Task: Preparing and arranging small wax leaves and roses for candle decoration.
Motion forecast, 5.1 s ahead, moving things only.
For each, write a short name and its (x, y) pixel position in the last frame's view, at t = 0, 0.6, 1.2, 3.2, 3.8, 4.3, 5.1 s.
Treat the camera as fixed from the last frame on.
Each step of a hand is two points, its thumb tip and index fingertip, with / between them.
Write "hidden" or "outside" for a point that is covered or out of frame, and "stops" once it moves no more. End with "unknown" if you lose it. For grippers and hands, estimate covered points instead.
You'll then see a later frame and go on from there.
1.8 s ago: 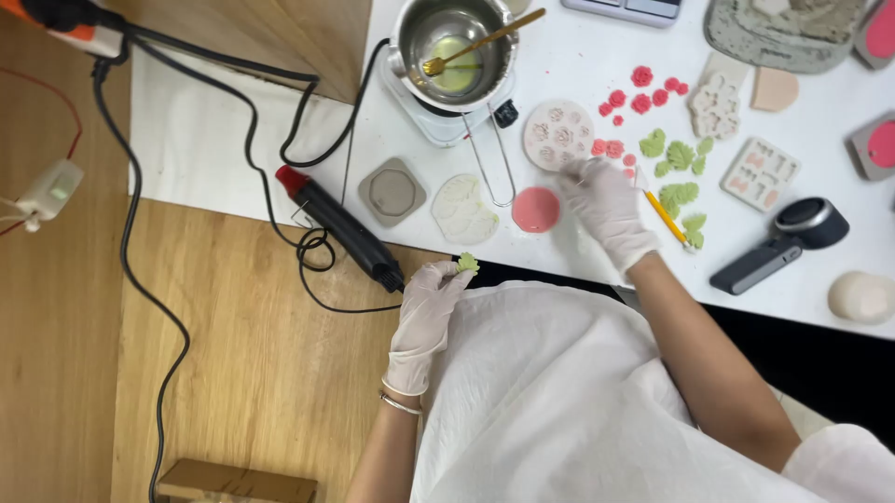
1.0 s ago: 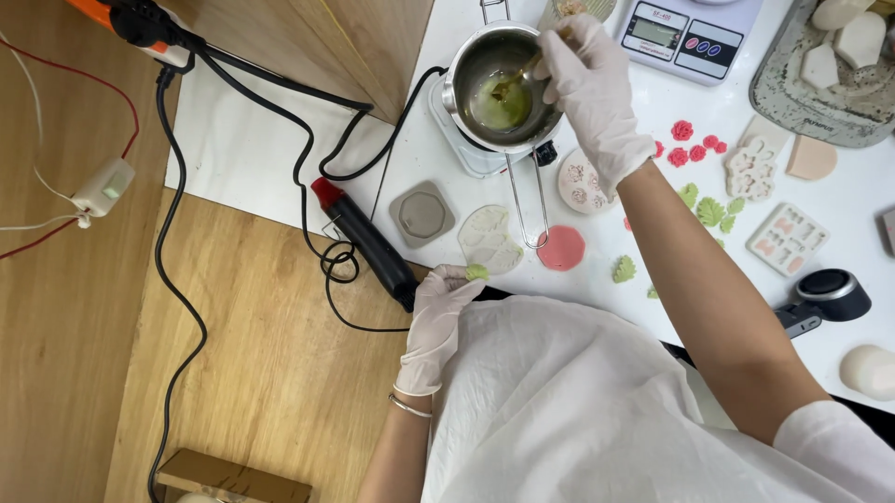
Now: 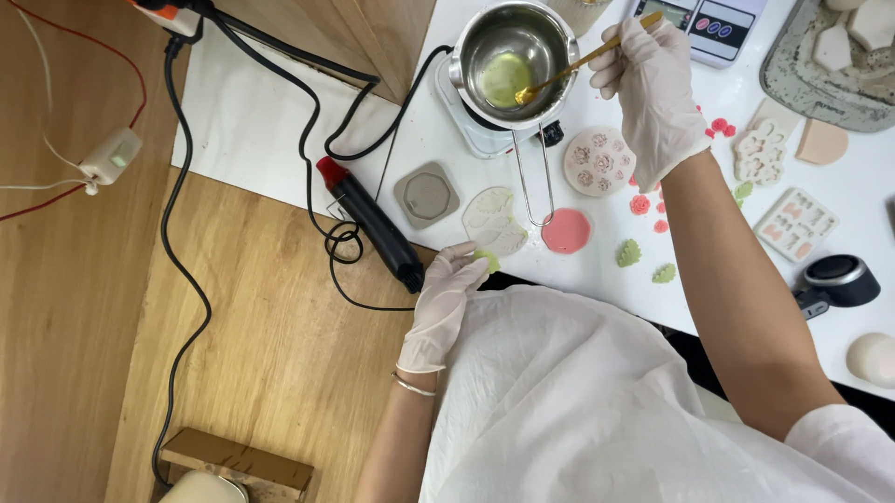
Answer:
gold long-handled spoon: (585, 60) (669, 172) (617, 221) (548, 80) (530, 75) (547, 79) (547, 79)
light green wax leaf: (487, 260) (534, 217) (537, 217) (545, 222) stops
left hand: (481, 262)/(477, 247) (533, 217)/(529, 206) (541, 223)/(538, 210) stops
right hand: (632, 18)/(613, 37) (731, 156)/(708, 167) (659, 208)/(642, 215) (616, 60)/(598, 77) (605, 67)/(586, 84) (801, 134)/(780, 136) (723, 222)/(740, 239)

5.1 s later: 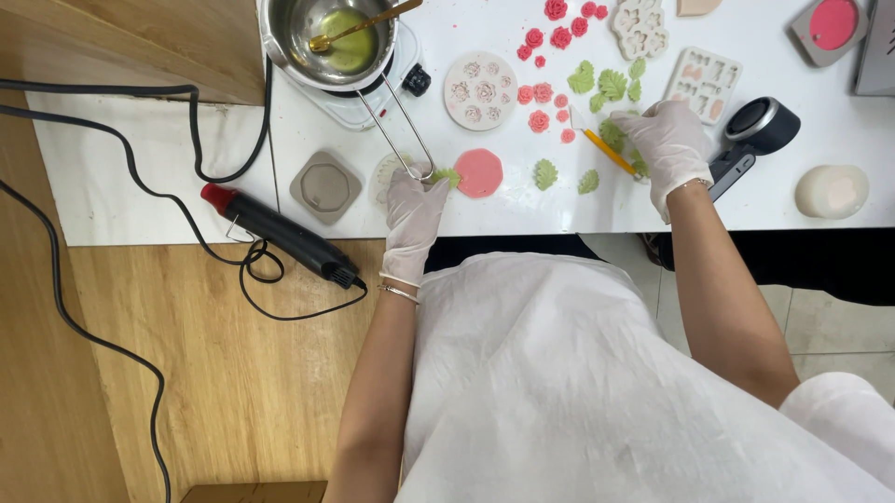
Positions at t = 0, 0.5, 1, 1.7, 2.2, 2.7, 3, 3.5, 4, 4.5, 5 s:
light green wax leaf: (447, 176) (450, 175) (443, 182) (433, 181) (421, 202) (419, 225) (420, 232) (430, 200) (448, 196) (435, 199) (444, 201)
green serrated wax leaf: (614, 131) (603, 116) (475, 165) (456, 154) (484, 138) (512, 122) stops
pink octagonal wax base: (478, 173) (478, 173) (478, 173) (478, 173) (478, 173) (467, 176) (459, 180) stops
left hand: (447, 181)/(432, 172) (448, 182)/(435, 179) (437, 175)/(445, 170) (442, 187)/(437, 180) (414, 205)/(415, 194) (411, 229)/(413, 217) (410, 235)/(413, 222) (419, 206)/(422, 192) (435, 203)/(434, 183) (434, 211)/(418, 191) (435, 202)/(433, 189)
right hand: (616, 117)/(640, 128) (612, 101)/(620, 102) (489, 163)/(470, 156) (463, 149)/(447, 159) (470, 182)/(461, 146) (463, 208)/(443, 185) (492, 194)/(511, 184) (535, 163)/(539, 168) (454, 218)/(435, 162) (447, 186)/(433, 167) (472, 202)/(442, 164)

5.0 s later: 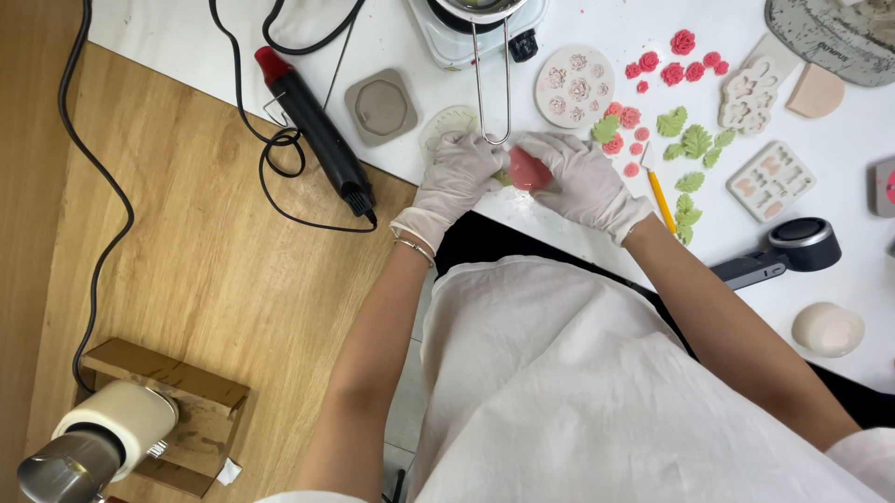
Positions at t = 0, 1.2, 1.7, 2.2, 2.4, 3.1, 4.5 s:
light green wax leaf: (503, 177) (525, 163) (526, 160) (525, 164) (524, 161) (528, 155) (532, 155)
pink octagonal wax base: (529, 168) (544, 174) stops
left hand: (497, 174)/(501, 160) (526, 162)/(532, 129) (513, 176)/(517, 183) (520, 163)/(523, 165) (521, 164)/(524, 165) (523, 158)/(528, 159) (526, 158)/(531, 159)
right hand: (537, 189)/(526, 140) (539, 205)/(551, 137) (552, 144)/(555, 138) (531, 151)/(532, 155) (532, 151)/(532, 154) (634, 125)/(635, 127) outside

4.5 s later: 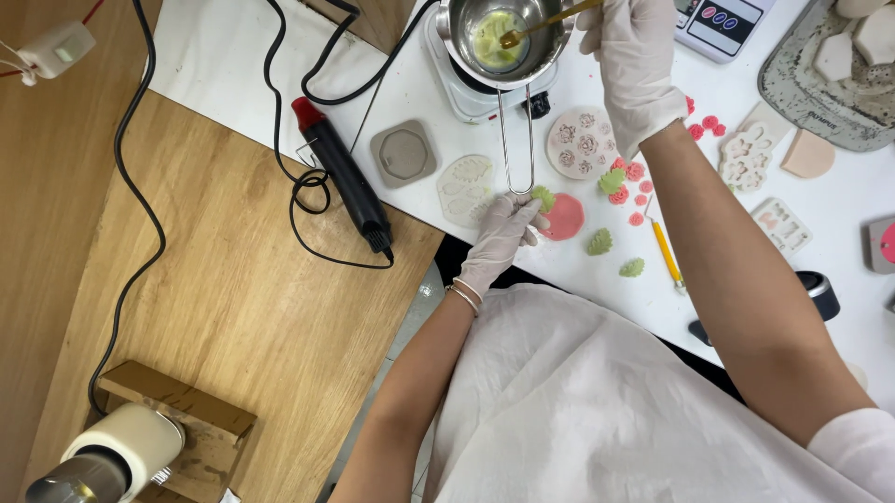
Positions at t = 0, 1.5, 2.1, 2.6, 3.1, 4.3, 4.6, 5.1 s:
gold long-handled spoon: (555, 18) (595, 196) (613, 176) (495, 32) (527, 46) hidden hidden hidden
green serrated wax leaf: (611, 180) (611, 180) (611, 180) (611, 180) (611, 180) (559, 200) (558, 200) (553, 196)
right hand: outside/(584, 5) (641, 166)/(621, 180) (674, 147)/(651, 161) (565, 12)/(553, 34) (630, 164)/(630, 133) (566, 192)/(558, 198) (567, 190)/(555, 197) (562, 185)/(550, 193)

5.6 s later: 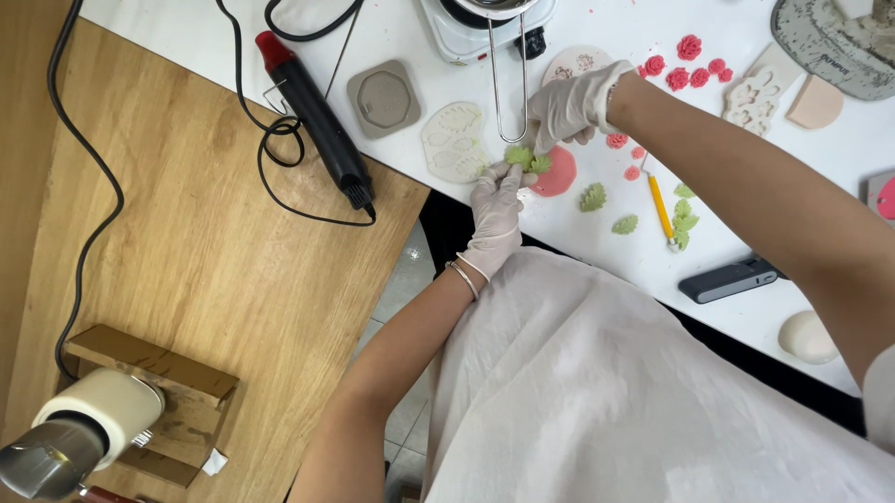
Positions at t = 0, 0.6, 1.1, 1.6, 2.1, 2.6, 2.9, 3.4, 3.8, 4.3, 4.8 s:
green serrated wax leaf: (540, 162) (564, 137) (550, 147) (545, 147) stops
right hand: (545, 155)/(544, 149) (564, 148)/(566, 140) (553, 145)/(540, 148) (547, 151)/(542, 140) stops

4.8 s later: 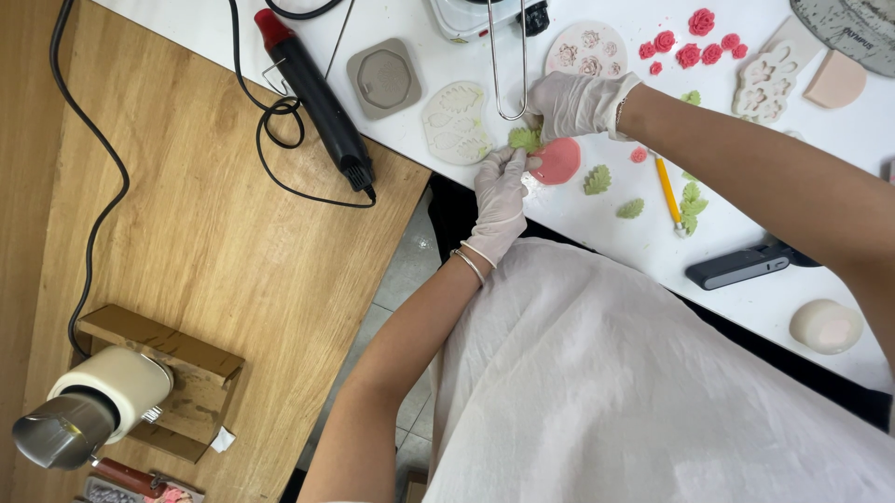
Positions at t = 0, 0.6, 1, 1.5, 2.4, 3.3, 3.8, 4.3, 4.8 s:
left hand: (520, 150)/(523, 149) (521, 151)/(523, 148) (520, 151)/(523, 148) (520, 151)/(524, 149) (518, 153)/(521, 148) (515, 153)/(520, 150) (514, 152)/(519, 150) (514, 152)/(521, 150) (475, 125)/(486, 127)
right hand: (549, 143)/(539, 129) (548, 143)/(541, 128) (548, 143)/(541, 128) (547, 143)/(540, 127) (533, 140)/(536, 123) (530, 122)/(536, 113) (579, 21)/(575, 36) outside outside

